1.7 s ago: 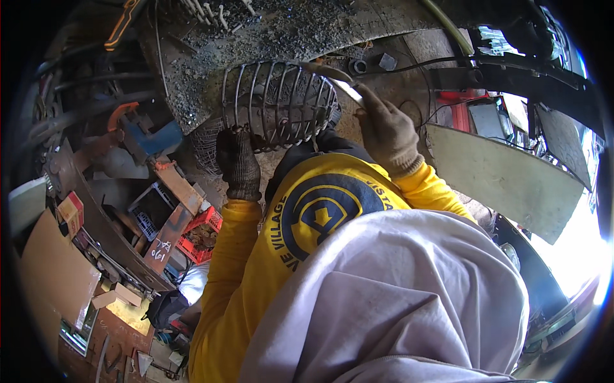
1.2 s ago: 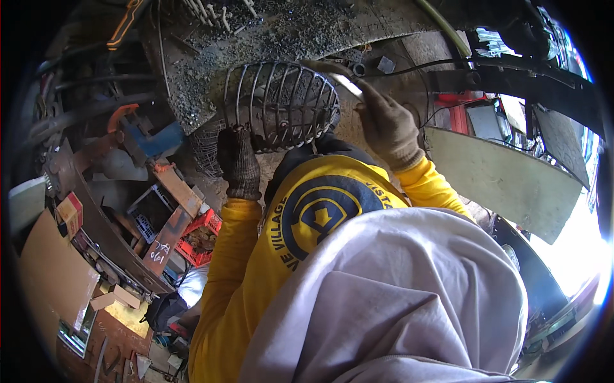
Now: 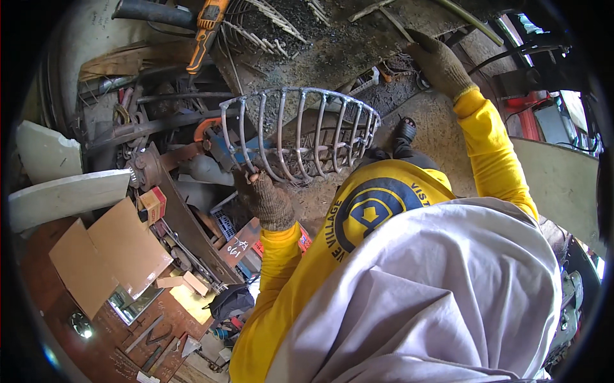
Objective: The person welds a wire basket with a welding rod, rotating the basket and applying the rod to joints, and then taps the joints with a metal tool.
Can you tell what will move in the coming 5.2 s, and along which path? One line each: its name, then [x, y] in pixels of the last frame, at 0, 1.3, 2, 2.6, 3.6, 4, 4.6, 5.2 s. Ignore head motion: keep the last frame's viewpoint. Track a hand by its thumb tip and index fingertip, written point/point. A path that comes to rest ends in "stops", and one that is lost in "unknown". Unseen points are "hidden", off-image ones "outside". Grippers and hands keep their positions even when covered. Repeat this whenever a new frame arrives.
wire basket: [297, 132] [339, 115] [332, 117] [309, 131] [315, 136] [321, 146] [326, 138] [312, 114]
metal chipping hammer: [395, 24] [374, 89] [395, 21] [400, 22] [409, 30] stops
left hand: [263, 171]/[244, 165] [308, 136]/[310, 141] [303, 145]/[299, 146] [245, 179]/[251, 163] [258, 179]/[263, 166] [263, 196]/[258, 173] [247, 192]/[254, 173] [261, 147]/[241, 128]
right hand: [410, 47]/[408, 34] [405, 117]/[399, 92] [408, 46]/[411, 37] [429, 48]/[439, 33] [479, 85]/[475, 81] [473, 95]/[471, 93] [476, 81]/[478, 76] [523, 36]/[537, 51]

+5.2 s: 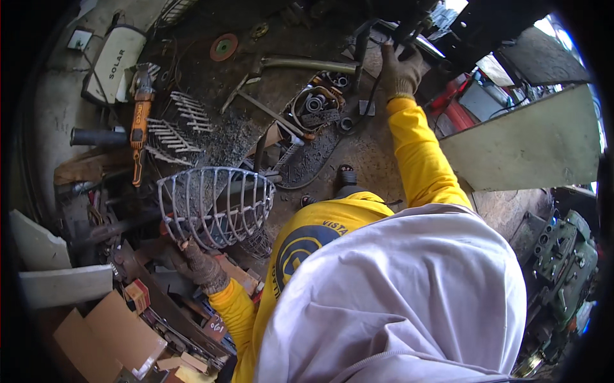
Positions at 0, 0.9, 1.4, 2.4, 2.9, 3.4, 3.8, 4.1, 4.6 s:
wire basket: [216, 206] [232, 199] [229, 212] stops
electrode holder with welding rod: [411, 31] [414, 38] [315, 158] [286, 188] stops
left hand: [183, 240]/[171, 227] [188, 214]/[191, 213] [190, 198]/[194, 197] [192, 201]/[189, 199] [193, 200]/[189, 198] [192, 199]/[189, 198] [193, 200]/[188, 198] [193, 205]/[188, 200] [193, 199]/[189, 199]
right hand: [387, 42]/[412, 46] [412, 34]/[409, 24] [325, 185]/[329, 163] [309, 208]/[295, 190] [303, 209]/[300, 190] [303, 205]/[299, 189] [302, 209]/[296, 185] [304, 201]/[290, 182] [307, 203]/[298, 185]

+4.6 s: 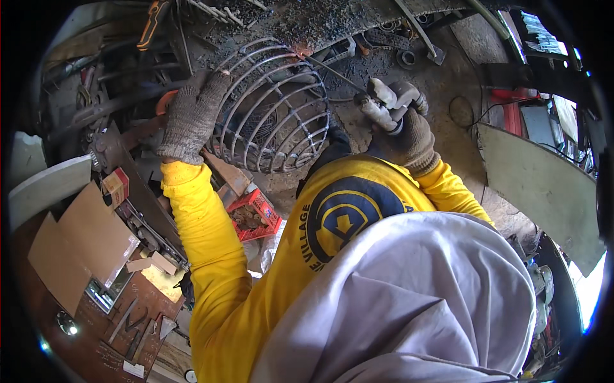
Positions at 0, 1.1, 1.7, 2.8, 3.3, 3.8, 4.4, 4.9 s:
electrode holder with welding rod: [384, 105] [378, 106] [370, 110] [387, 101] [380, 101] [378, 97] [385, 100] [389, 103]
left hand: [225, 77]/[214, 77] [221, 76]/[214, 77] [226, 77]/[213, 74] [226, 77]/[213, 74] [226, 77]/[216, 75] [213, 92]/[212, 79] [224, 78]/[215, 74] [219, 85]/[209, 83]
right hand: [379, 130]/[380, 105] [373, 126]/[372, 105] [375, 126]/[381, 103] [384, 130]/[374, 96] [382, 129]/[367, 100] [375, 120]/[369, 95] [377, 126]/[365, 94] [377, 125]/[369, 105]

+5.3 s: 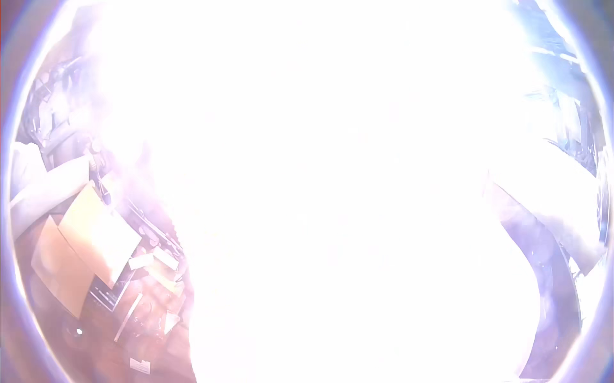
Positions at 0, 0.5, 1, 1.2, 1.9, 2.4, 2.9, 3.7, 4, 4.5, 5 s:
wire basket: [269, 106] [273, 100] [277, 98] [276, 97] [273, 97] [270, 88] [269, 88] [267, 89] [271, 93] [253, 88] [247, 96]
electrode holder with welding rod: [388, 97] [387, 96] [385, 98] [397, 103] [405, 91] [396, 96] [385, 94] [385, 93] [394, 96] [424, 95] [428, 91]
left hand: [216, 83]/[209, 78] [220, 73]/[209, 66] [221, 73]/[210, 70] [210, 77]/[198, 68] [224, 83]/[216, 64] [228, 88]/[209, 78] [227, 89]/[209, 82] [222, 86]/[207, 82] [224, 86]/[210, 86] [192, 109]/[183, 91] [172, 123]/[172, 104]
right hand: [377, 119]/[374, 95] [381, 127]/[372, 96] [384, 124]/[376, 104] [376, 120]/[369, 99] [387, 121]/[392, 84] [384, 126]/[385, 88] [378, 127]/[379, 93] [376, 127]/[378, 90] [374, 129]/[387, 104] [394, 122]/[406, 98] [395, 117]/[407, 94]

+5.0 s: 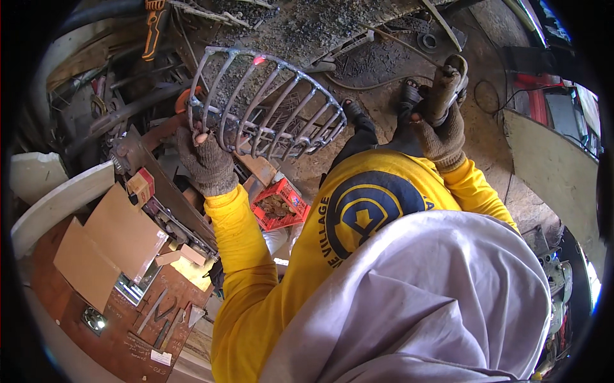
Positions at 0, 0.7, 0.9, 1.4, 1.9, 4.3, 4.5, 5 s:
electrode holder with welding rod: [445, 90] [432, 101] [416, 107] [393, 111] [392, 108] [407, 101] [400, 101] [392, 105]
left hand: [194, 134]/[194, 114] [213, 110]/[208, 104] [217, 107]/[215, 102] [220, 105]/[213, 104] [220, 105]/[215, 104] [223, 109]/[209, 100] [219, 106]/[207, 98] [219, 103]/[211, 96]
right hand: [414, 119]/[425, 94] [408, 128]/[413, 98] [404, 131]/[399, 107] [388, 134]/[392, 104] [386, 132]/[390, 103] [392, 118]/[377, 98] [389, 124]/[389, 100] [390, 131]/[379, 107]

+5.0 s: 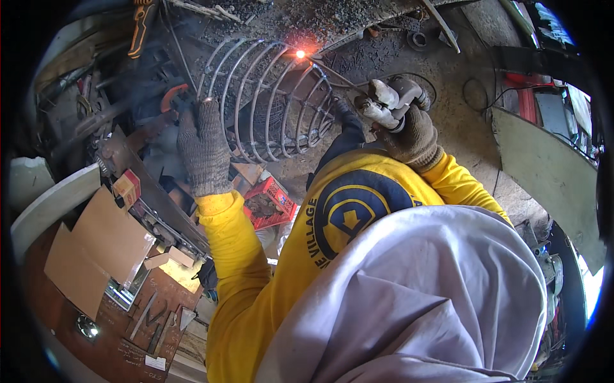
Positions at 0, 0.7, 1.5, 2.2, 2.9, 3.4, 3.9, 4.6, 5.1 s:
electrode holder with welding rod: [386, 103] [398, 93] [385, 102] [399, 93] [382, 90] [378, 86] [403, 78] [380, 91] [380, 90]
right hand: [383, 129]/[372, 106] [383, 118]/[376, 90] [382, 127]/[367, 102] [383, 116]/[378, 83] [377, 123]/[378, 87] [372, 119]/[373, 90] [383, 118]/[396, 81] [373, 127]/[382, 95] [371, 115]/[363, 94]

